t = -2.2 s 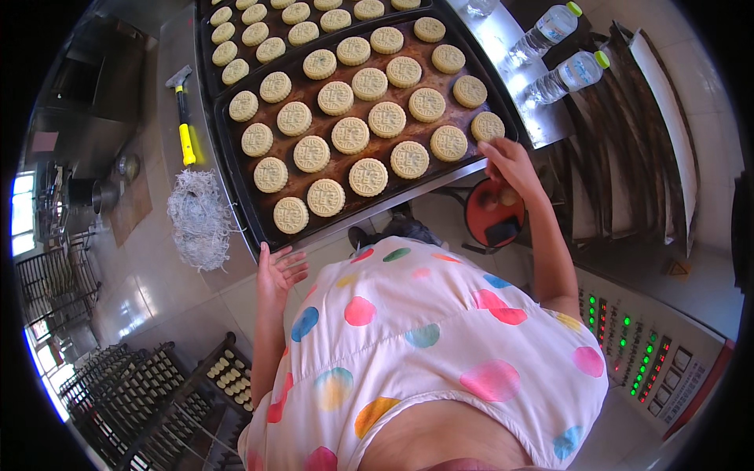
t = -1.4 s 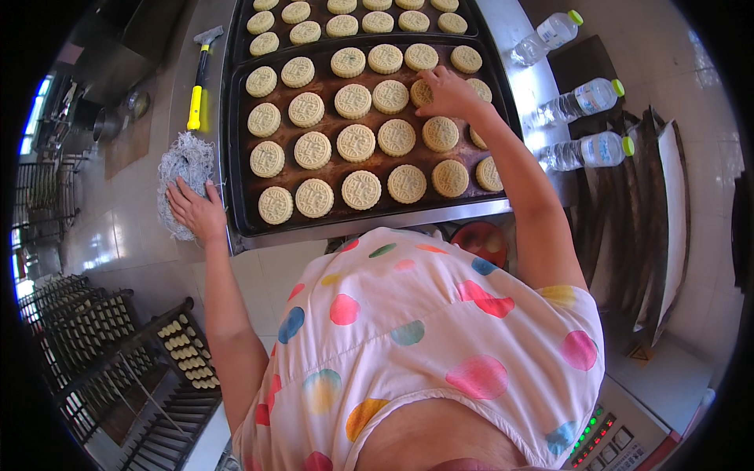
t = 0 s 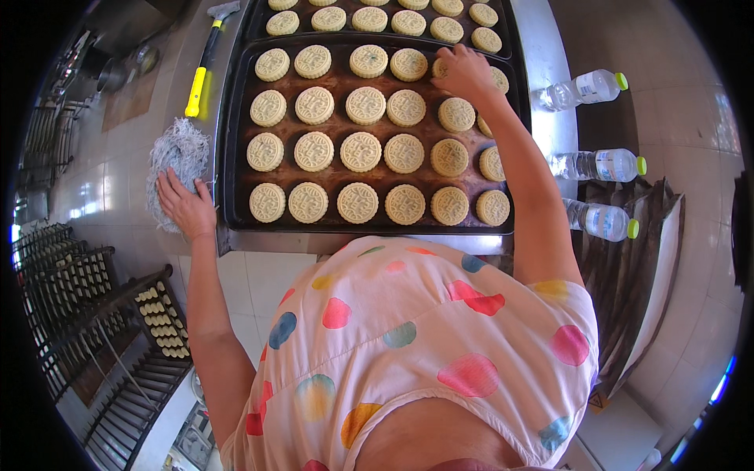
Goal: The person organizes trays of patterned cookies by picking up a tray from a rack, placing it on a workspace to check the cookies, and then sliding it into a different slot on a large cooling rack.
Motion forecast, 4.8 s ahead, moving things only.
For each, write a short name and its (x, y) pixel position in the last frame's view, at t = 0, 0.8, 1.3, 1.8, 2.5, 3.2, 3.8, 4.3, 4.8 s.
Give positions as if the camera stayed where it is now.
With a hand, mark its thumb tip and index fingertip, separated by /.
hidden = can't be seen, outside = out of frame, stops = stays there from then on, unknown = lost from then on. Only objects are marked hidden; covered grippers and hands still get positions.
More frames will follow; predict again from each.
right hand: (438, 80)/(442, 53) (354, 72)/(365, 46) (356, 71)/(359, 44) (405, 100)/(410, 76) (401, 122)/(403, 89) (484, 100)/(492, 89) (432, 165)/(440, 130) (434, 163)/(446, 136) (384, 163)/(394, 131)

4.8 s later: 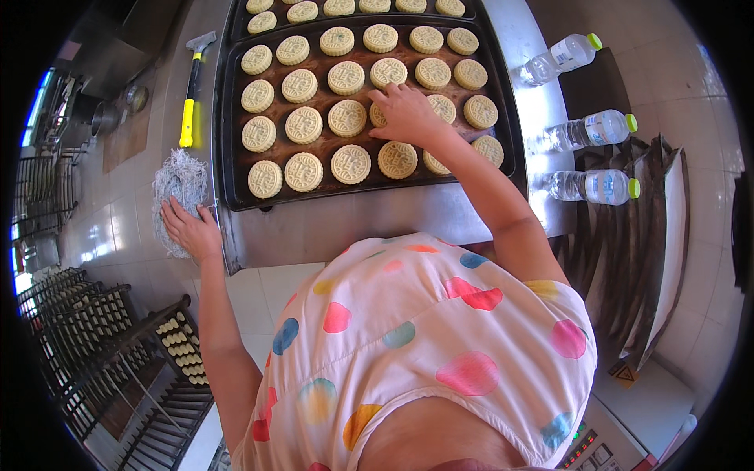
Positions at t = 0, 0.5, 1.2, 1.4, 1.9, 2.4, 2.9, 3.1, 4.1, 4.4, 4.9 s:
black baking tray of patterned cookies: (365, 106) (365, 106) (365, 106) (365, 106) (365, 97) (367, 97) (358, 89) stops
right hand: (375, 131)/(379, 98) (381, 121)/(391, 92) (444, 173)/(447, 168) (415, 197)/(416, 193) (396, 171)/(386, 181) (394, 169)/(384, 178) (397, 204)/(394, 211) (395, 213)/(397, 213) (393, 207)/(395, 201) (393, 211)/(395, 207) (390, 214)/(393, 211)

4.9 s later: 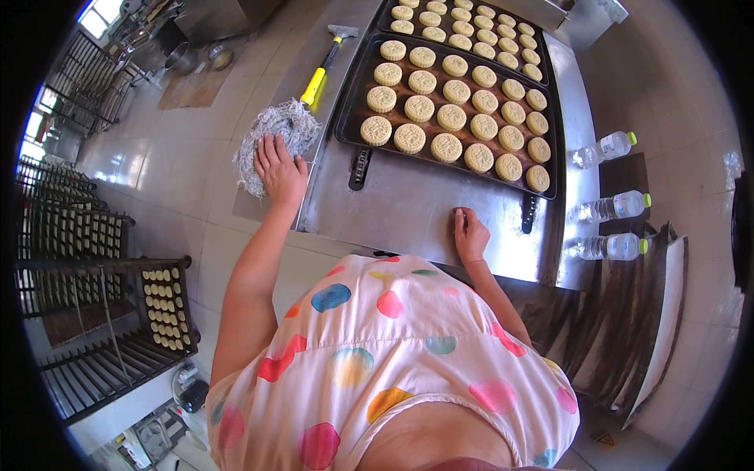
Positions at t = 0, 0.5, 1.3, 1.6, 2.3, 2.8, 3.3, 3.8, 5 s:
black baking tray of patterned cookies: (166, 309) (166, 309) (166, 309) (166, 309) (166, 309) (166, 309) (166, 309) (166, 309) (183, 317)
left hand: (297, 157)/(280, 136) (296, 157)/(278, 137) (292, 159)/(276, 138) (290, 162)/(275, 140) (268, 315)/(261, 302) (246, 367)/(243, 364) (220, 357)/(223, 357) (188, 345)/(193, 343) (194, 365)/(199, 359)
right hand: (460, 212)/(461, 212) (457, 213)/(458, 214) (454, 217)/(454, 217) (453, 219)/(451, 219) (334, 265)/(332, 264) (220, 322)/(223, 321) (183, 286)/(188, 288) (178, 275)/(181, 276) (179, 253)/(185, 259)

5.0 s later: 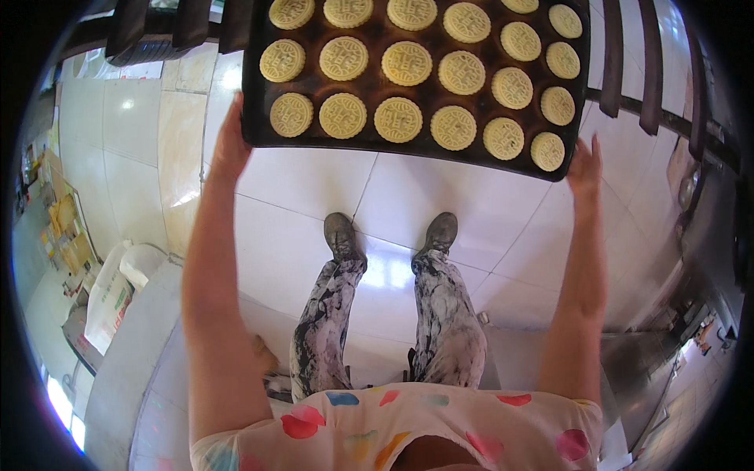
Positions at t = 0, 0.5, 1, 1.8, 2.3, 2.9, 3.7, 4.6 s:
black baking tray of patterned cookies: (415, 59) (417, 184) (425, 386) (459, 406) (458, 397) (452, 398) (463, 380) (440, 415)
left hand: (240, 94)/(264, 91) (231, 202)/(251, 227) (220, 357)/(240, 344) (196, 319)/(260, 246) (510, 203)/(480, 182) (520, 203)/(449, 180) (432, 143)/(445, 128) (463, 129)/(453, 120)
right hand: (590, 136)/(566, 128) (573, 218)/(551, 221) (543, 366)/(523, 358) (458, 434)/(455, 407) (403, 427)/(400, 400) (401, 426)/(400, 398) (376, 406)/(382, 385) (372, 442)/(378, 442)

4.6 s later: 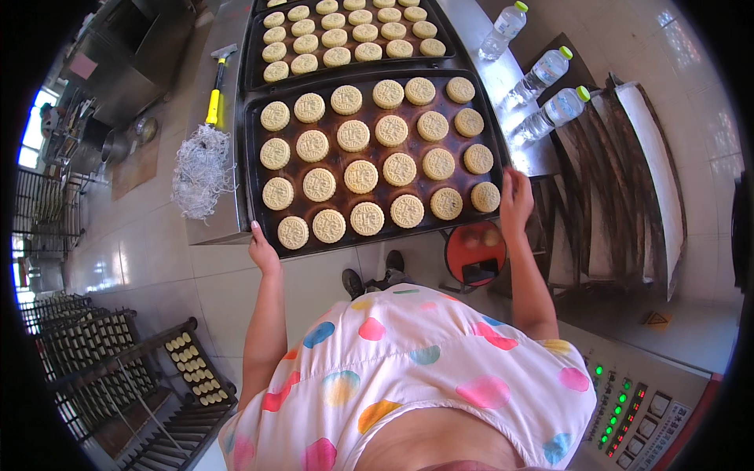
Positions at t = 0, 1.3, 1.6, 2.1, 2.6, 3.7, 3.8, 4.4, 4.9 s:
left hand: (253, 223)/(265, 227) (253, 227)/(265, 229) (253, 227)/(263, 228) (251, 229)/(263, 228) (276, 249)/(279, 241) (280, 247)/(287, 246) (279, 256)/(285, 255) (227, 226)/(224, 232) (230, 225)/(228, 232)
right hand: (507, 176)/(510, 170) (410, 99)/(414, 76) (422, 90)/(429, 74) (461, 225)/(455, 233) (476, 212)/(472, 210) (471, 206)/(462, 206) (469, 210)/(459, 211) (492, 212)/(481, 212) (492, 211)/(480, 230)

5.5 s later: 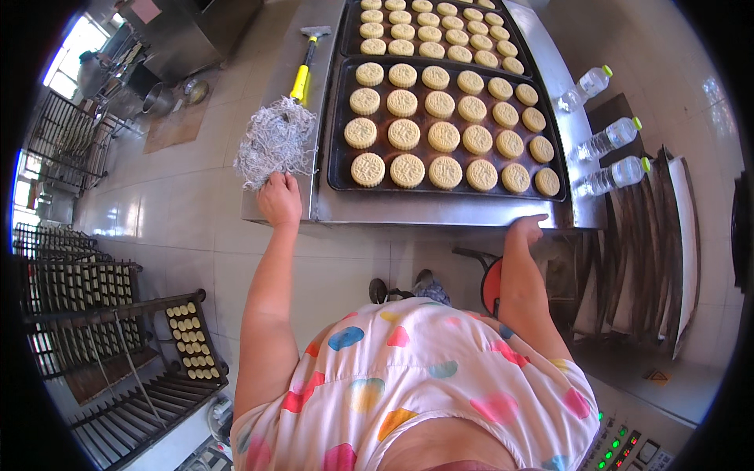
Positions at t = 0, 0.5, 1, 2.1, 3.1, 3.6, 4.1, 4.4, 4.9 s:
round patterned cookie: (368, 170) (368, 170) (368, 170) (366, 153) (365, 144) stops
left hand: (288, 175)/(284, 186) (288, 175)/(283, 185) (290, 174)/(285, 184) (295, 173)/(290, 180) (289, 176)/(282, 186) (284, 177)/(277, 183) (286, 174)/(281, 181) (284, 175)/(279, 181) (311, 176)/(291, 175)
right hand: (547, 215)/(532, 233) (548, 216)/(532, 233) (546, 211)/(533, 229) (356, 165)/(369, 140) (483, 243)/(484, 238) (526, 218)/(519, 223) (527, 212)/(520, 212) stops

